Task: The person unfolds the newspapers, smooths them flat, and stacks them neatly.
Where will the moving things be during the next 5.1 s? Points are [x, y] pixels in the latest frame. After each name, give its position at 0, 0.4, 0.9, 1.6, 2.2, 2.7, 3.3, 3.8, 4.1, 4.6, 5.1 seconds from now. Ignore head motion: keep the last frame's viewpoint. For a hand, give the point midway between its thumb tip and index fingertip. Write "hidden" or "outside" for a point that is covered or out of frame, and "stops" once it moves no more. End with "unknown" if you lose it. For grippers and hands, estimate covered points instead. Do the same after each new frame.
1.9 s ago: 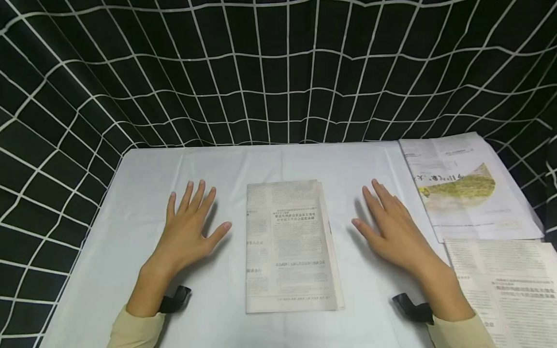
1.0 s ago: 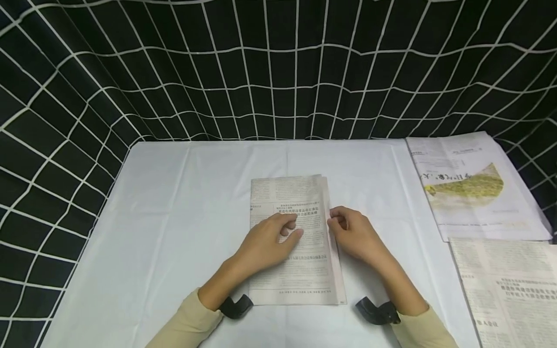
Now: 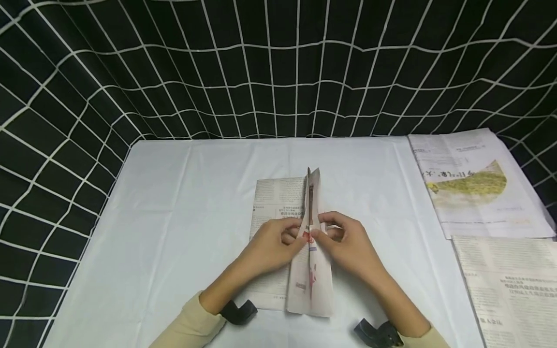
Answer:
Chinese newspaper with red masthead: [298, 244] [303, 254] [300, 268] [306, 275] [311, 276] [312, 268] [311, 226] [311, 226] [311, 230] [309, 232] [304, 233]
left hand: [317, 226] [280, 229] [237, 244] [236, 246] [236, 254] [242, 248] [245, 196] [250, 195] [251, 196] [252, 213] [252, 213]
right hand: [322, 220] [357, 232] [386, 247] [390, 251] [403, 245] [408, 217] [398, 181] [393, 189] [390, 193] [388, 196] [347, 201]

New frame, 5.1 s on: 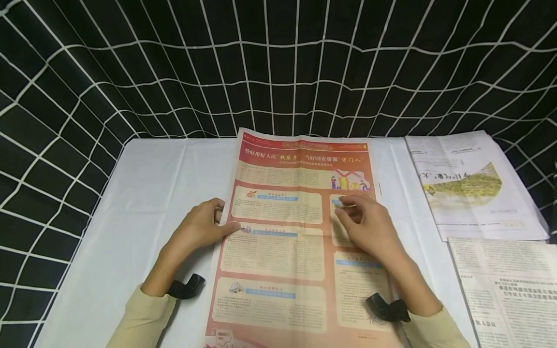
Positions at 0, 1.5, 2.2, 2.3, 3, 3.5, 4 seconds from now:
Chinese newspaper with red masthead: [301, 234] [292, 241] [282, 243] [281, 243] [279, 240] [274, 239] [265, 239]
left hand: [249, 214] [265, 219] [216, 220] [211, 221] [154, 214] [144, 216] [141, 218]
right hand: [344, 202] [288, 219] [363, 211] [371, 211] [422, 215] [442, 222] [434, 226]

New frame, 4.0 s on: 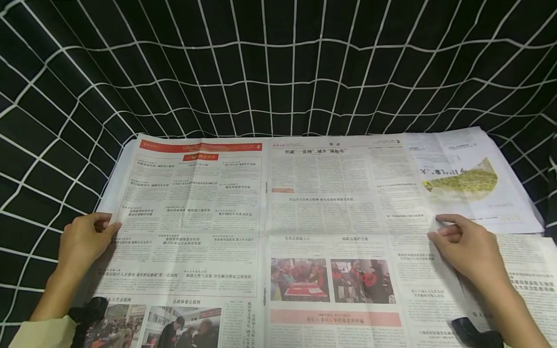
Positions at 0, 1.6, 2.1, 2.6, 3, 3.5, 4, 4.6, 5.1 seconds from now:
Chinese newspaper with red masthead: [529, 271] hidden hidden [448, 281] [394, 284] [364, 287] [342, 289] [324, 294] [309, 294]
left hand: [141, 218] [179, 215] [193, 222] [215, 228] [239, 233] [272, 248] [301, 266] [332, 280] [336, 281]

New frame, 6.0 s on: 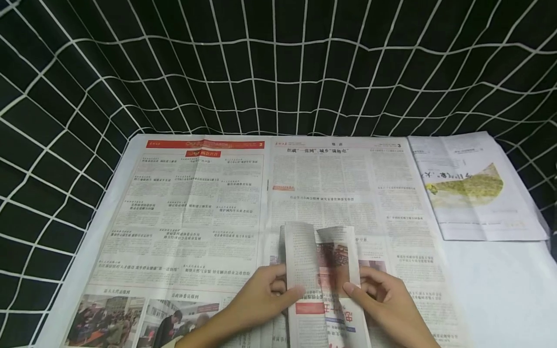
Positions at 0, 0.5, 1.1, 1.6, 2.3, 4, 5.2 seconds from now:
Chinese newspaper with red masthead: [322, 288] [317, 291] [332, 297] [337, 298] [337, 298] hidden [345, 238]
left hand: [315, 270] [270, 268] [256, 263] [259, 266] [257, 268] [263, 274] [272, 209]
right hand: [351, 268] [382, 268] [420, 276] [431, 279] [438, 296] unknown

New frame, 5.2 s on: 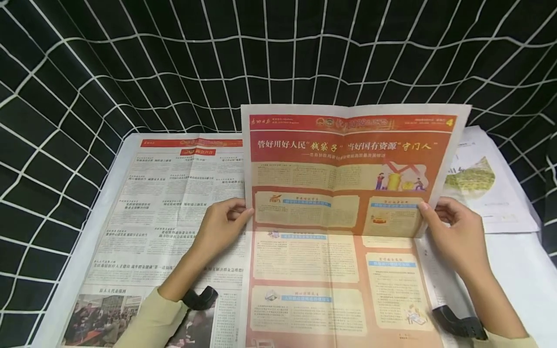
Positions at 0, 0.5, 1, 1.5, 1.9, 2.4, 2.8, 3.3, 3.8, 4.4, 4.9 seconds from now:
Chinese newspaper with red masthead: [339, 234] [340, 232] [334, 232] [334, 231] [330, 232] [330, 233] [331, 233] [328, 234] [325, 235] [306, 237] [297, 238]
left hand: [267, 207] [273, 206] [272, 210] [273, 209] [276, 212] [273, 212] [275, 212] [287, 216] [290, 219] [280, 217] [264, 221]
right hand: [421, 201] [416, 192] [411, 202] [413, 202] [400, 202] [343, 211] [308, 214] [286, 215] [293, 215] [304, 226] [330, 225]

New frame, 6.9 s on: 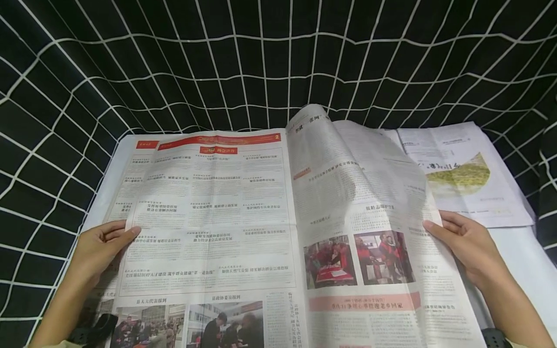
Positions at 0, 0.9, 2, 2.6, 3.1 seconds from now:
Chinese newspaper with red masthead: [292, 232] [269, 233] [263, 233] stops
left hand: [161, 221] [134, 228] [131, 229] [129, 226] [133, 214]
right hand: [425, 213] [431, 224] [433, 232] [442, 224] [492, 200]

